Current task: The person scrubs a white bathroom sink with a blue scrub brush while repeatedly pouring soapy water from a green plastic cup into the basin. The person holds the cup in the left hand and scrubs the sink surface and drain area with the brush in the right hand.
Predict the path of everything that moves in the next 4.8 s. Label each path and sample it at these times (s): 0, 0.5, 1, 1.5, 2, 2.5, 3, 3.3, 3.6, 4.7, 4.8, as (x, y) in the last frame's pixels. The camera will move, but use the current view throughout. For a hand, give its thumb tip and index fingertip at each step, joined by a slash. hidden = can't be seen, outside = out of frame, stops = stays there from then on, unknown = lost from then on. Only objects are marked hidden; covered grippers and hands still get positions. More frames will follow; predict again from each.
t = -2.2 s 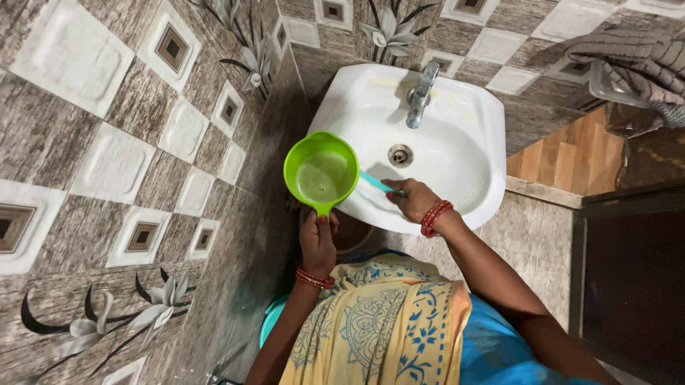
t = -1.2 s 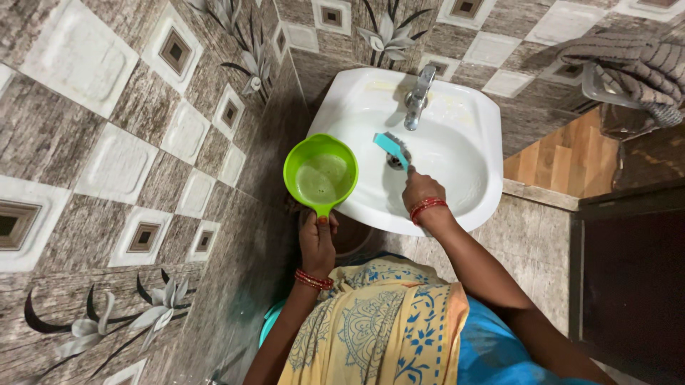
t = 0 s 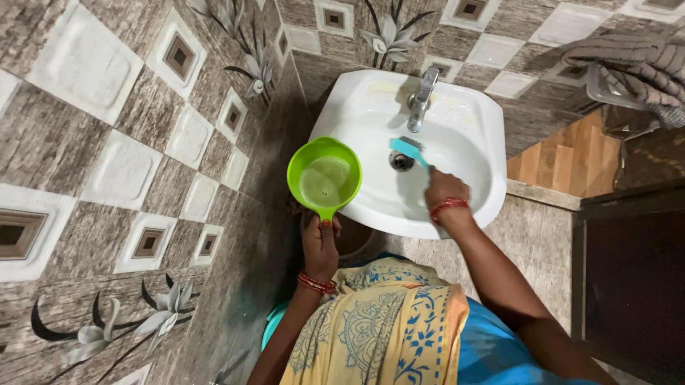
blue scrub brush: (417, 156) (418, 157) (421, 158) (421, 161) (416, 158) (408, 157) (405, 154) (436, 161) (411, 154) (422, 154) (443, 159)
right hand: (437, 186)/(432, 170) (435, 184)/(434, 177) (441, 184)/(437, 169) (439, 185)/(436, 174) (436, 183)/(432, 171) (429, 182)/(425, 169) (424, 181)/(421, 168) (451, 182)/(447, 169) (430, 177)/(423, 162) (444, 173)/(438, 160) (467, 177)/(460, 165)

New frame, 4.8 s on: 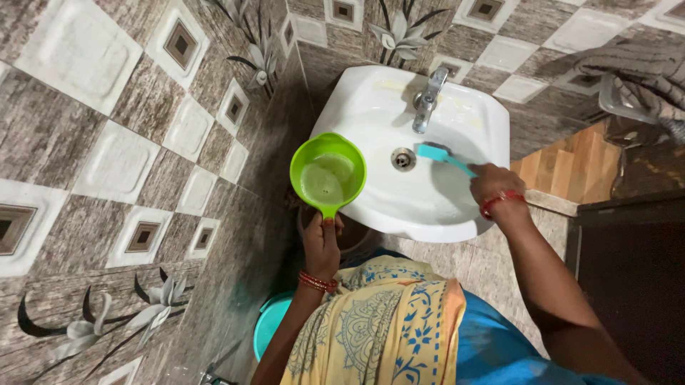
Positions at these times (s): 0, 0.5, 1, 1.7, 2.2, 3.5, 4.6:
blue scrub brush: (449, 159) (451, 188) (436, 204) (460, 177) (462, 175) (478, 175) (481, 189)
right hand: (473, 179)/(467, 166) (477, 207)/(472, 194) (463, 226)/(460, 210) (483, 203)/(481, 193) (489, 200)/(485, 190) (507, 192)/(503, 193) (515, 185)/(519, 185)

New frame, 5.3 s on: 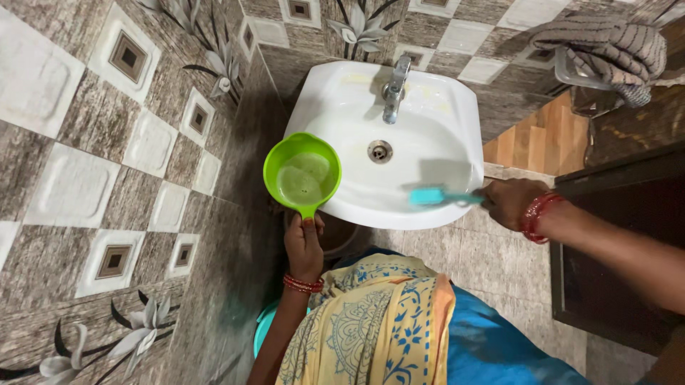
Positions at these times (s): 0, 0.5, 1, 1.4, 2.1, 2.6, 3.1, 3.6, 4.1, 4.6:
blue scrub brush: (446, 197) (448, 173) (415, 186) (404, 185) (390, 173) (367, 190) (371, 162) (362, 162) (362, 153) (427, 152)
right hand: (484, 205)/(477, 198) (478, 200)/(471, 184) (435, 214)/(438, 206) (432, 208)/(429, 196) (411, 196)/(409, 186) (389, 203)/(382, 190) (394, 186)/(388, 172) (384, 186)/(381, 177) (382, 179)/(380, 171) (447, 180)/(444, 168)

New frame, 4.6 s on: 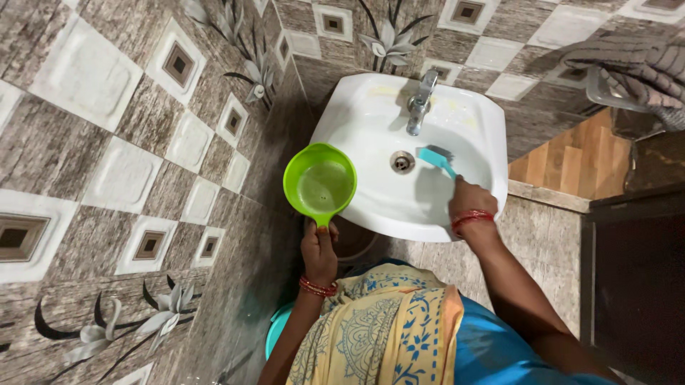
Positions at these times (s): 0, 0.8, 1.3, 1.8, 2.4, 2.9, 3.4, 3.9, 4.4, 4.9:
blue scrub brush: (443, 165) (392, 151) (390, 151) (394, 151) (392, 152) (387, 151) (387, 149) (390, 152) (392, 162) (397, 157)
right hand: (461, 193)/(459, 181) (422, 178)/(418, 168) (418, 178)/(412, 164) (425, 174)/(421, 161) (420, 178)/(413, 162) (418, 174)/(412, 159) (419, 170)/(413, 158) (416, 174)/(412, 161) (416, 186)/(414, 175) (419, 184)/(418, 174)

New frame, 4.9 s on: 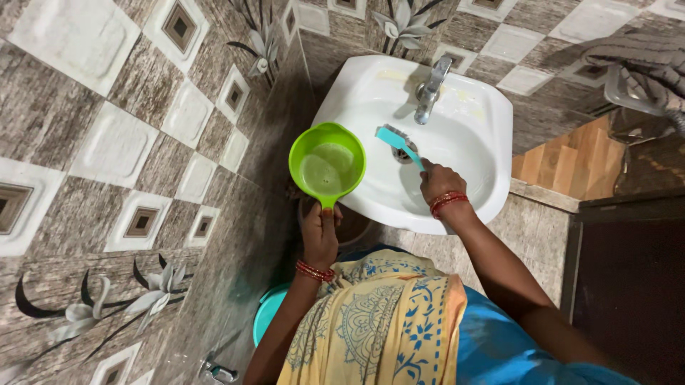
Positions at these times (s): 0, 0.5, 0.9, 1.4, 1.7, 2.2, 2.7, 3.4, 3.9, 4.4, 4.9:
blue scrub brush: (405, 147) (416, 147) (441, 163) (453, 163) (450, 189) (469, 174) (497, 126) (493, 124) (489, 125) (498, 120) (498, 135)
right hand: (425, 175)/(424, 165) (439, 174)/(436, 161) (460, 187)/(457, 175) (474, 193)/(470, 180) (481, 207)/(475, 195) (492, 205)/(485, 197) (516, 165)/(518, 146) (506, 162)/(503, 147) (505, 161)/(505, 146) (514, 148)/(515, 139) (510, 163)/(509, 159)

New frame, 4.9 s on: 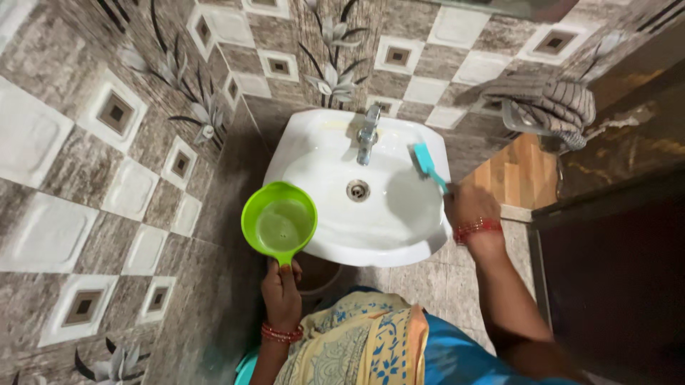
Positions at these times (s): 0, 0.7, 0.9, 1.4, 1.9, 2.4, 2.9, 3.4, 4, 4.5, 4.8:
blue scrub brush: (431, 171) (420, 151) (423, 166) (406, 167) (401, 166) (425, 166) (421, 169) (421, 197) (412, 181) (411, 181) (371, 165)
right hand: (447, 195)/(446, 190) (434, 171)/(437, 164) (437, 193)/(441, 182) (421, 191)/(421, 182) (416, 188)/(417, 180) (438, 189)/(441, 178) (434, 193)/(437, 184) (446, 213)/(447, 199) (439, 179)/(437, 177) (439, 177)/(437, 175) (406, 170)/(399, 161)

